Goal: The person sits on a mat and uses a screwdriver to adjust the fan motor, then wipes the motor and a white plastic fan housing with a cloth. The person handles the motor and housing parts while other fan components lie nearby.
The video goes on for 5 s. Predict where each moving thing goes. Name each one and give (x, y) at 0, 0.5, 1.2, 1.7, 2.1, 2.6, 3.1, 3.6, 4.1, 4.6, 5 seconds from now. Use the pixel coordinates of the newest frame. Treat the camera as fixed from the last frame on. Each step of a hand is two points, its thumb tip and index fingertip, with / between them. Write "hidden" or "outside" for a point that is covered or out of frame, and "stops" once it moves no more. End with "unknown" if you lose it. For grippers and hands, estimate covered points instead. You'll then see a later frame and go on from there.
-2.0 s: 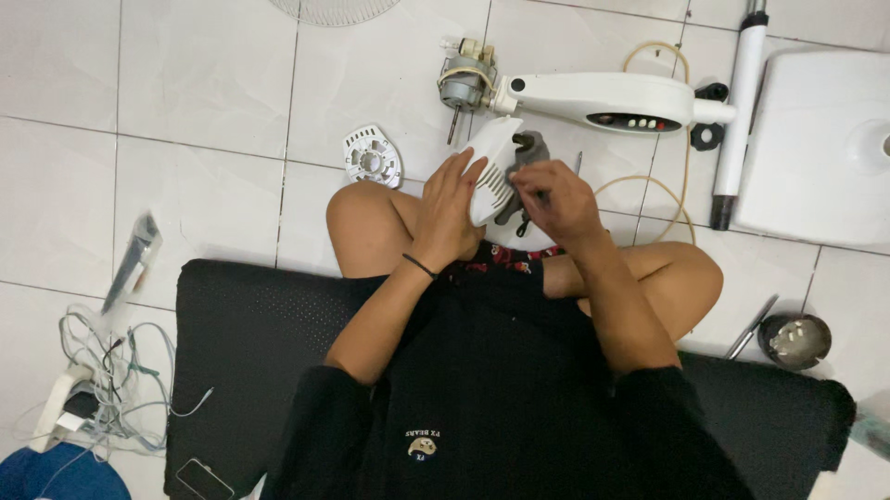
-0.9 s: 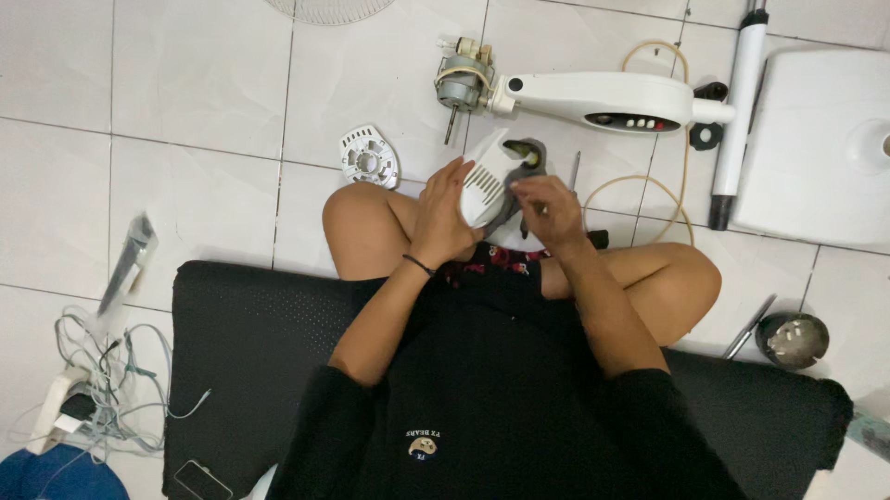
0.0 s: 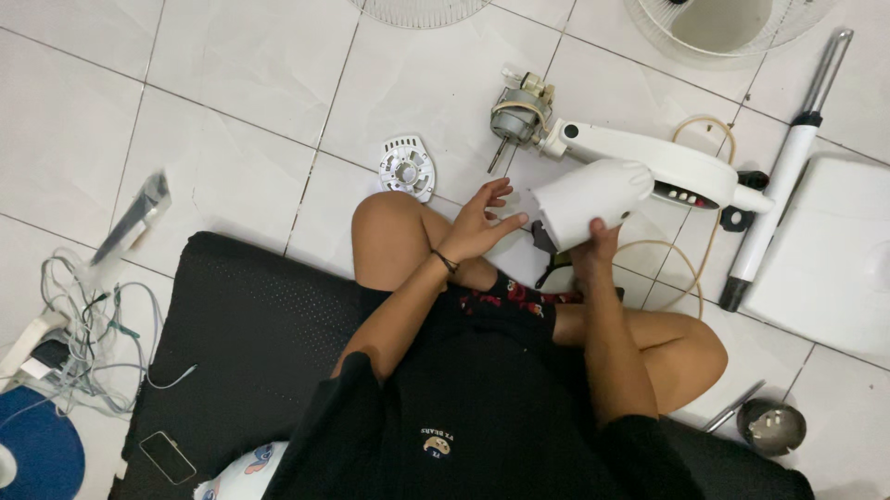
white plastic motor housing: (590, 200) (590, 178) (639, 160) (660, 158) (647, 155) (730, 139) (835, 214) outside (827, 166) (773, 141) (769, 134)
metal fan motor with attached white neck: (519, 112) (519, 112) (519, 112) (519, 112) (509, 107) (491, 33) (585, 81) (621, 130) (629, 137) (621, 131) (622, 128)
left hand: (522, 220)/(507, 179) (566, 240)/(543, 163) (540, 145)/(532, 164) (525, 96)/(529, 105) (483, 102)/(511, 106) (454, 56)/(470, 31) (549, 124)/(551, 24) (591, 179)/(589, 70) (619, 195)/(612, 74) (622, 179)/(613, 54) (623, 175)/(621, 52)
right hand: (592, 225)/(606, 196) (601, 199)/(616, 166) (674, 184)/(651, 148) (665, 179)/(691, 147) (648, 178)/(698, 152) (727, 183)/(819, 144) (817, 301)/outside (840, 311)/outside (783, 255)/outside (743, 231)/outside (741, 224)/outside

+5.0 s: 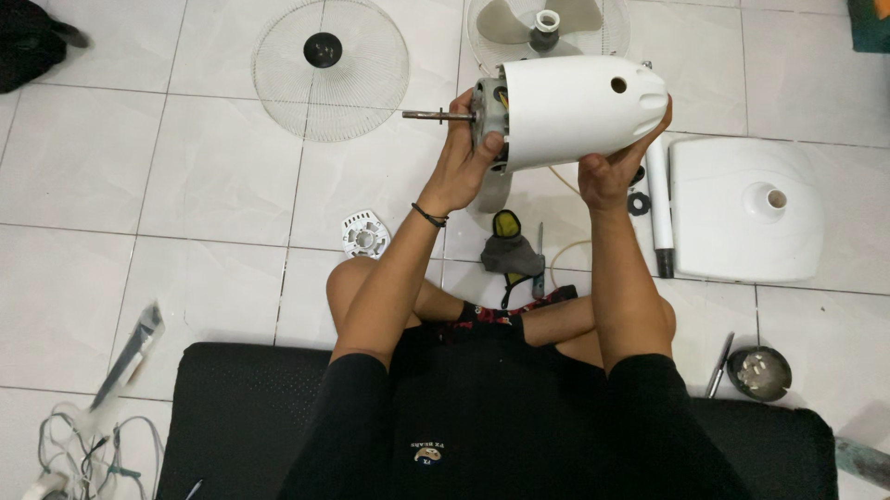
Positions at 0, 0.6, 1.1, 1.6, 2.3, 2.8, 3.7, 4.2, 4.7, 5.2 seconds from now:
white plastic motor housing: (583, 110) (613, 86) (608, 79) (581, 102) (556, 136) (590, 96) (628, 93) (614, 90) (625, 88) (589, 83)
metal fan motor with attached white neck: (491, 118) (525, 100) (514, 96) (487, 105) (463, 130) (494, 99) (531, 108) (520, 98) (527, 93) (501, 77)
left hand: (497, 136)/(480, 88) (530, 117)/(500, 69) (526, 116)/(497, 74) (489, 124)/(478, 82) (457, 155)/(466, 109) (483, 112)/(475, 74) (515, 96)/(518, 82) (474, 67)/(487, 90) (483, 70)/(499, 82) (481, 104)/(472, 68)
right hand: (591, 160)/(661, 91) (644, 106)/(652, 53) (629, 119)/(658, 60) (597, 173)/(655, 39) (563, 200)/(614, 97) (606, 148)/(649, 62) (637, 127)/(666, 71) (618, 124)/(652, 60) (628, 141)/(674, 38) (586, 147)/(661, 54)

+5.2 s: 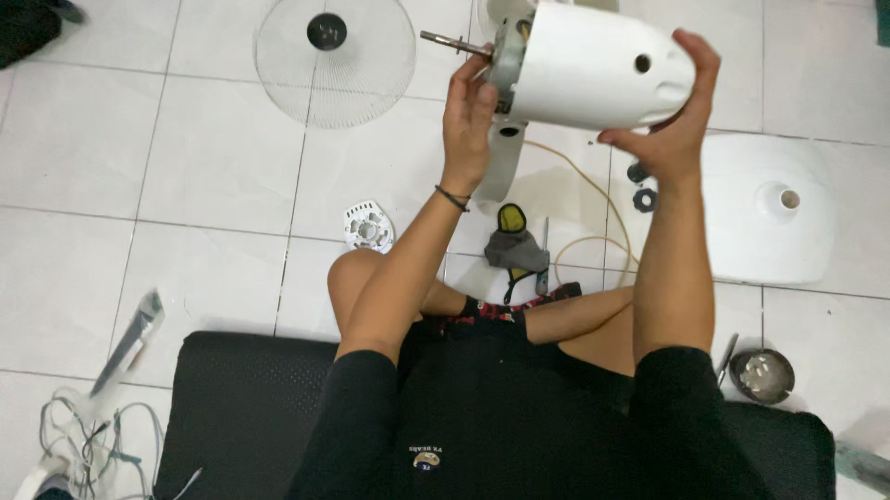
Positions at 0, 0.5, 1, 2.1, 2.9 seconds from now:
white plastic motor housing: (602, 69) (525, 133) (520, 142) (550, 104) (585, 70)
metal fan motor with attached white neck: (510, 62) (447, 92) (439, 107) (472, 104) (520, 80)
left hand: (488, 91)/(479, 52) (435, 98)/(455, 67) (422, 114)/(450, 79) (472, 102)/(473, 77) (520, 85)/(511, 79)
right hand: (596, 138)/(680, 40) (517, 208)/(605, 124) (514, 215)/(593, 118) (565, 160)/(631, 65) (621, 113)/(588, 73)

